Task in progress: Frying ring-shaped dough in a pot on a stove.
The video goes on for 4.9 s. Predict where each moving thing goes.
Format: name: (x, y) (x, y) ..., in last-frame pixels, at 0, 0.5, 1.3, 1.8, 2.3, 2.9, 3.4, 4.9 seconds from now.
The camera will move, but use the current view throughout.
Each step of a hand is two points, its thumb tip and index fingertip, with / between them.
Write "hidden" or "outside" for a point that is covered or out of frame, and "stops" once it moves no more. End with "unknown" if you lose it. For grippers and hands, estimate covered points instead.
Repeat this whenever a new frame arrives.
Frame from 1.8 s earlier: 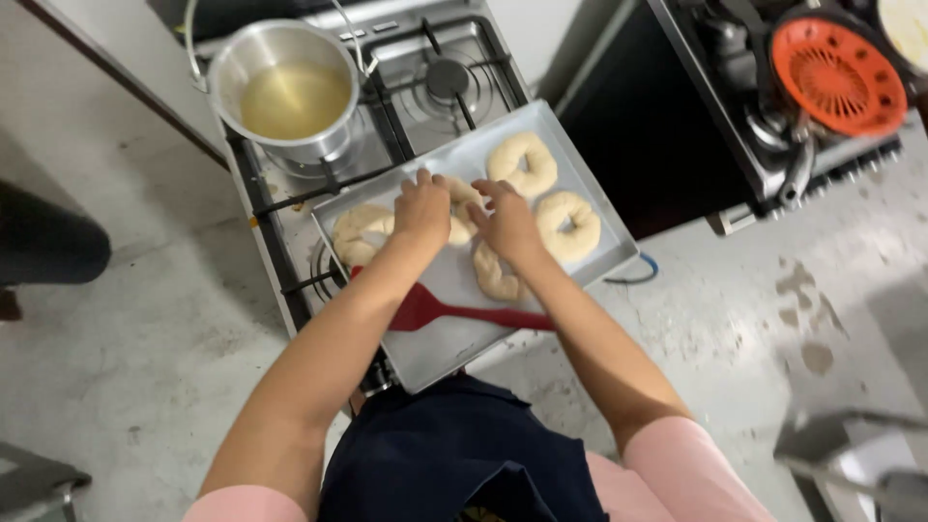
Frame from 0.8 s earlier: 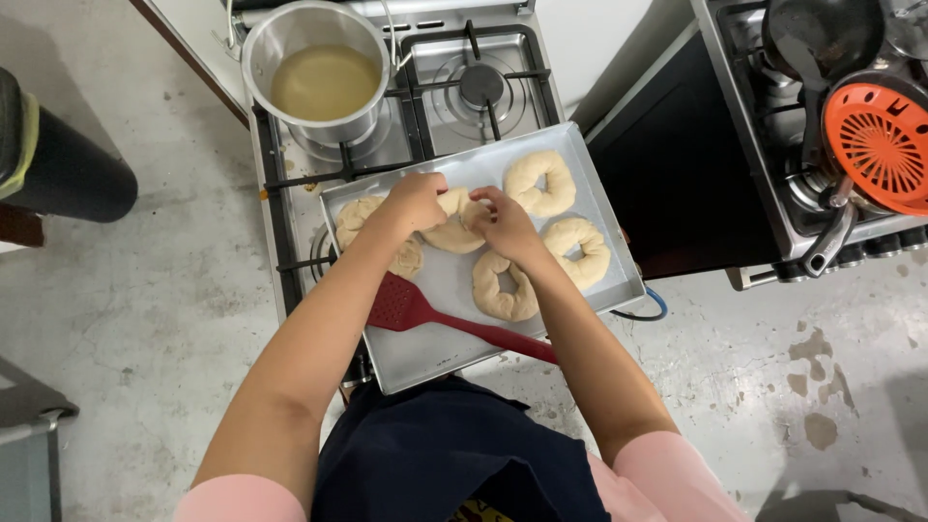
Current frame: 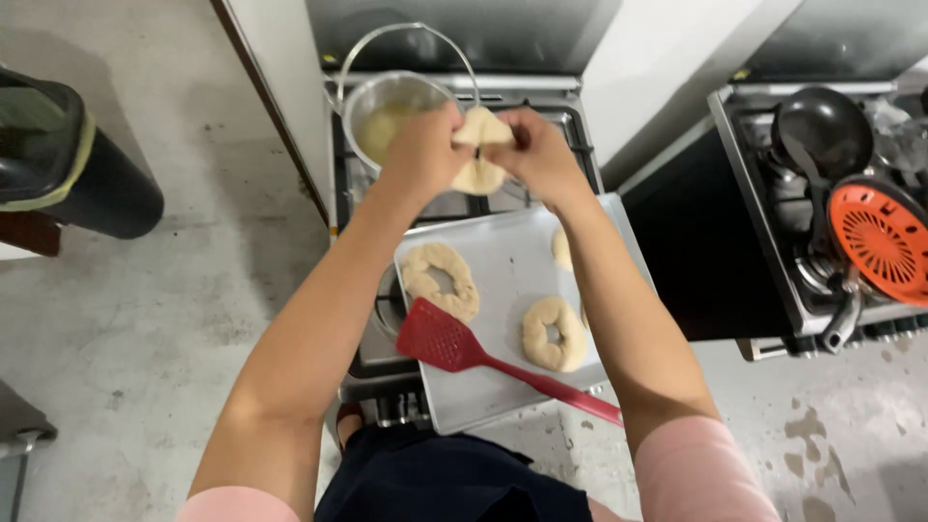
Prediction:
smooth dough ring: (480, 151) (416, 136) (409, 147) stops
red slotted spatula: (490, 361) (490, 361) (490, 361) (490, 364) (514, 347) (586, 302) (578, 327) (512, 313)
left hand: (470, 152)/(458, 128) (392, 131)/(392, 129) (303, 160)/(320, 129) (294, 318)/(295, 295) (312, 349)/(312, 328) (480, 314)/(474, 288) (468, 311)/(465, 280) (353, 334)/(362, 318)
right hand: (486, 154)/(489, 127) (418, 129)/(421, 113) (592, 227)/(582, 199) (579, 416)/(586, 385) (593, 415)/(590, 388) (634, 402)/(637, 379) (637, 416)/(642, 394) (517, 411)/(530, 371)

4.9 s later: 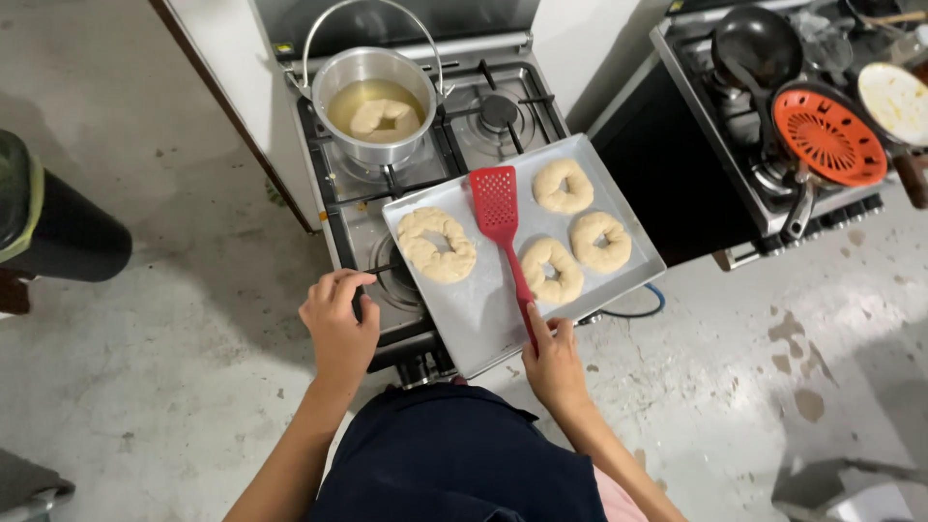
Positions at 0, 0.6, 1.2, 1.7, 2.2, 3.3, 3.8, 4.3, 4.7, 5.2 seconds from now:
left hand: (365, 298)/(371, 280) (310, 280)/(322, 264) (286, 287)/(299, 267) (281, 285)/(294, 269) (292, 285)/(306, 269) (417, 239)/(408, 228) (416, 231)/(410, 224) (454, 247)/(455, 233) (440, 255)/(436, 242) (379, 261)/(373, 249)
right hand: (530, 345)/(534, 306) (576, 317)/(582, 294) (552, 320)/(556, 295) (552, 315)/(558, 290) (555, 318)/(560, 294) (437, 236)/(436, 213) (459, 228)/(457, 198) (509, 241)/(501, 225) (538, 283)/(538, 266) (524, 343)/(539, 313)

